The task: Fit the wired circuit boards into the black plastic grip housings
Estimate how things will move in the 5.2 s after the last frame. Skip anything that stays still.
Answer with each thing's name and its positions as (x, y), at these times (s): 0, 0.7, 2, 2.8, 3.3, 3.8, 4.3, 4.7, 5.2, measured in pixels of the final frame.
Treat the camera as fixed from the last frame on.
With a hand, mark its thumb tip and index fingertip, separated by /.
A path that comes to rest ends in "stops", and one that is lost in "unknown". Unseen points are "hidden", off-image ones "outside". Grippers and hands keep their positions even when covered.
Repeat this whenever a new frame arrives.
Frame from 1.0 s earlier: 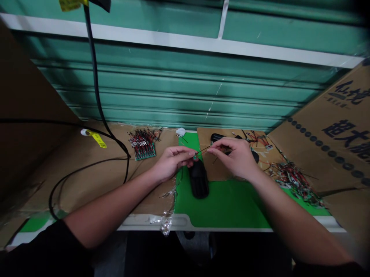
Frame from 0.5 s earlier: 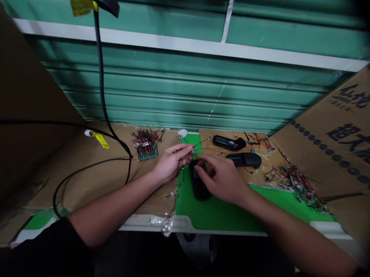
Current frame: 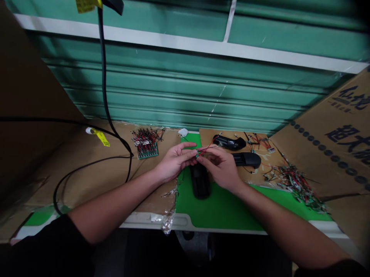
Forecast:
black plastic grip housing: (200, 180) (196, 178) (190, 163) (194, 169) (195, 168) (191, 166) stops
small circuit board with red and black wires: (197, 154) (208, 146) (198, 157) (201, 162) (201, 161) (198, 160) (199, 160) (198, 160) (196, 156)
left hand: (198, 152)/(196, 146) (200, 179)/(198, 159) (190, 155)/(192, 153) (196, 163)/(199, 155) (195, 163)/(197, 156) (190, 159)/(196, 151) (192, 157)/(196, 153) (192, 158)/(193, 157) (193, 155)/(194, 155)
right hand: (198, 158)/(198, 152) (207, 150)/(209, 148) (199, 162)/(196, 157) (203, 167)/(198, 165) (206, 163)/(200, 163) (196, 161)/(196, 166) (196, 161)/(200, 166) (196, 161)/(199, 165) (196, 159)/(197, 165)

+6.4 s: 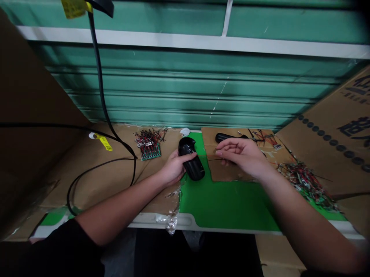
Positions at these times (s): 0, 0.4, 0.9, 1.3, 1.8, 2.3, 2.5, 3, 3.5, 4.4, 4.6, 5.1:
black plastic grip housing: (191, 159) (191, 158) (193, 162) (193, 162) (200, 174) (201, 181) (200, 181) (199, 180) (198, 181) (199, 180) (199, 177) (201, 173)
small circuit board with red and black wires: (195, 155) (193, 155) (194, 157) (195, 156) (206, 167) (206, 168) (206, 167) (205, 167) (205, 166) stops
left hand: (199, 154)/(193, 150) (196, 155)/(190, 150) (199, 159)/(195, 150) (199, 160)/(195, 151) (202, 171)/(205, 160) (204, 172)/(209, 169) (203, 171)/(206, 168) (203, 170)/(206, 168) (202, 170)/(204, 166) (201, 169)/(204, 168) (202, 168)/(205, 166) (203, 167)/(206, 160)
right hand: (215, 154)/(216, 150) (219, 164)/(213, 158) (222, 162)/(215, 158) (226, 166)/(218, 164) (215, 164)/(212, 164) (207, 164)/(207, 165) (208, 166)/(206, 166) (207, 164)/(205, 166) (206, 160)/(207, 161) (209, 161)/(205, 159) stops

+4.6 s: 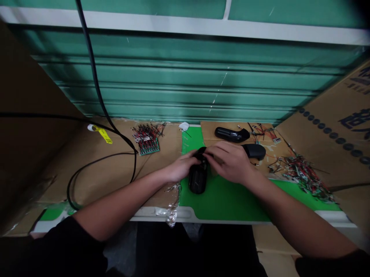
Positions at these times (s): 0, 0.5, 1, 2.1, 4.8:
black plastic grip housing: (198, 172) (200, 168) (200, 170) (198, 159) hidden
black plastic grip housing: (251, 152) (251, 152) (251, 152) (251, 152) (238, 150)
small circuit board with red and black wires: (204, 159) (203, 158) (204, 159) (198, 151) hidden
left hand: (201, 162)/(204, 161) (202, 161)/(205, 155) (203, 163)/(204, 157) (197, 150)/(197, 144) (176, 239)/(181, 228)
right hand: (207, 157)/(204, 153) (207, 156)/(204, 152) (209, 156)/(204, 152) (199, 166)/(202, 137) (242, 159)/(235, 146)

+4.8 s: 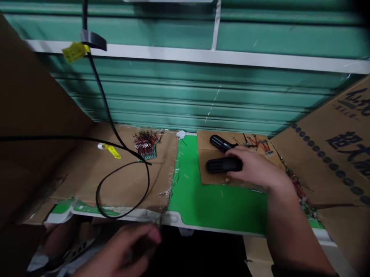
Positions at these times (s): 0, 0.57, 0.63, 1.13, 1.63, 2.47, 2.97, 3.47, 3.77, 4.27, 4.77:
black plastic grip housing: (224, 165) (211, 176) (210, 175) (205, 169) (195, 170) (195, 180) stops
small circuit board with red and black wires: hidden hidden hidden hidden hidden hidden (255, 137) (197, 156) stops
left hand: (160, 241)/(166, 232) (156, 147)/(142, 141) (156, 146)/(135, 142) (155, 153)/(141, 149) (157, 149)/(140, 145) (159, 139)/(154, 135) (189, 154)/(181, 159) (200, 165)/(196, 164) (199, 154)/(197, 152) stops
right hand: (231, 172)/(225, 159) (212, 157)/(214, 165) (210, 156)/(216, 166) (205, 158)/(207, 153) (201, 163)/(198, 153) unknown

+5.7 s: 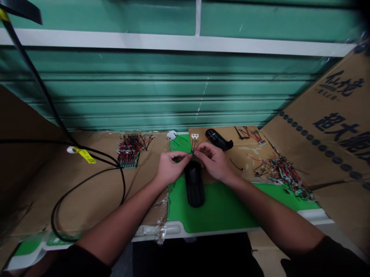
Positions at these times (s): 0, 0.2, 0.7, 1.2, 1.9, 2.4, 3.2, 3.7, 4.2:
small circuit board with red and black wires: (192, 154) (192, 154) (192, 157) (193, 158) (194, 157) (197, 161) (195, 158) (193, 164) (192, 152)
left hand: (194, 155)/(192, 156) (193, 156)/(191, 156) (191, 160)/(188, 162) (192, 160)/(188, 165) (187, 153)/(185, 157) (188, 151)/(185, 156) (191, 146)/(188, 152) (194, 150)/(190, 149) (191, 148)/(186, 154)
right hand: (194, 152)/(197, 154) (194, 152)/(196, 154) (195, 154)/(198, 159) (195, 155)/(199, 159) (195, 155)/(198, 160) (198, 161)/(200, 162) (198, 159)/(198, 161) (195, 168)/(196, 170) (200, 151)/(201, 156)

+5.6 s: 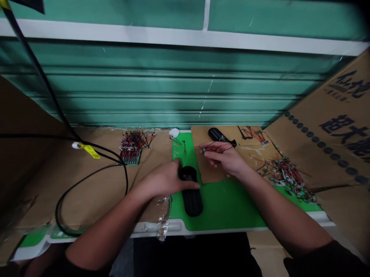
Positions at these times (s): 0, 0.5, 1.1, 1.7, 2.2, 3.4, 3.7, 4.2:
black plastic grip housing: (191, 192) (192, 177) (193, 166) (194, 171) (193, 171) (195, 169) stops
small circuit board with red and black wires: (203, 150) (206, 149) (200, 161) (200, 164) (198, 165) (200, 164) stops
left hand: (198, 183)/(181, 173) (198, 170)/(191, 164) (196, 158)/(193, 156) (200, 164)/(199, 161) stops
right hand: (204, 154)/(200, 147) (205, 152)/(204, 143) (200, 167)/(199, 157) (201, 171)/(198, 162) (199, 171)/(197, 162) (200, 168)/(199, 161) (201, 168)/(200, 162) (201, 173)/(201, 166)

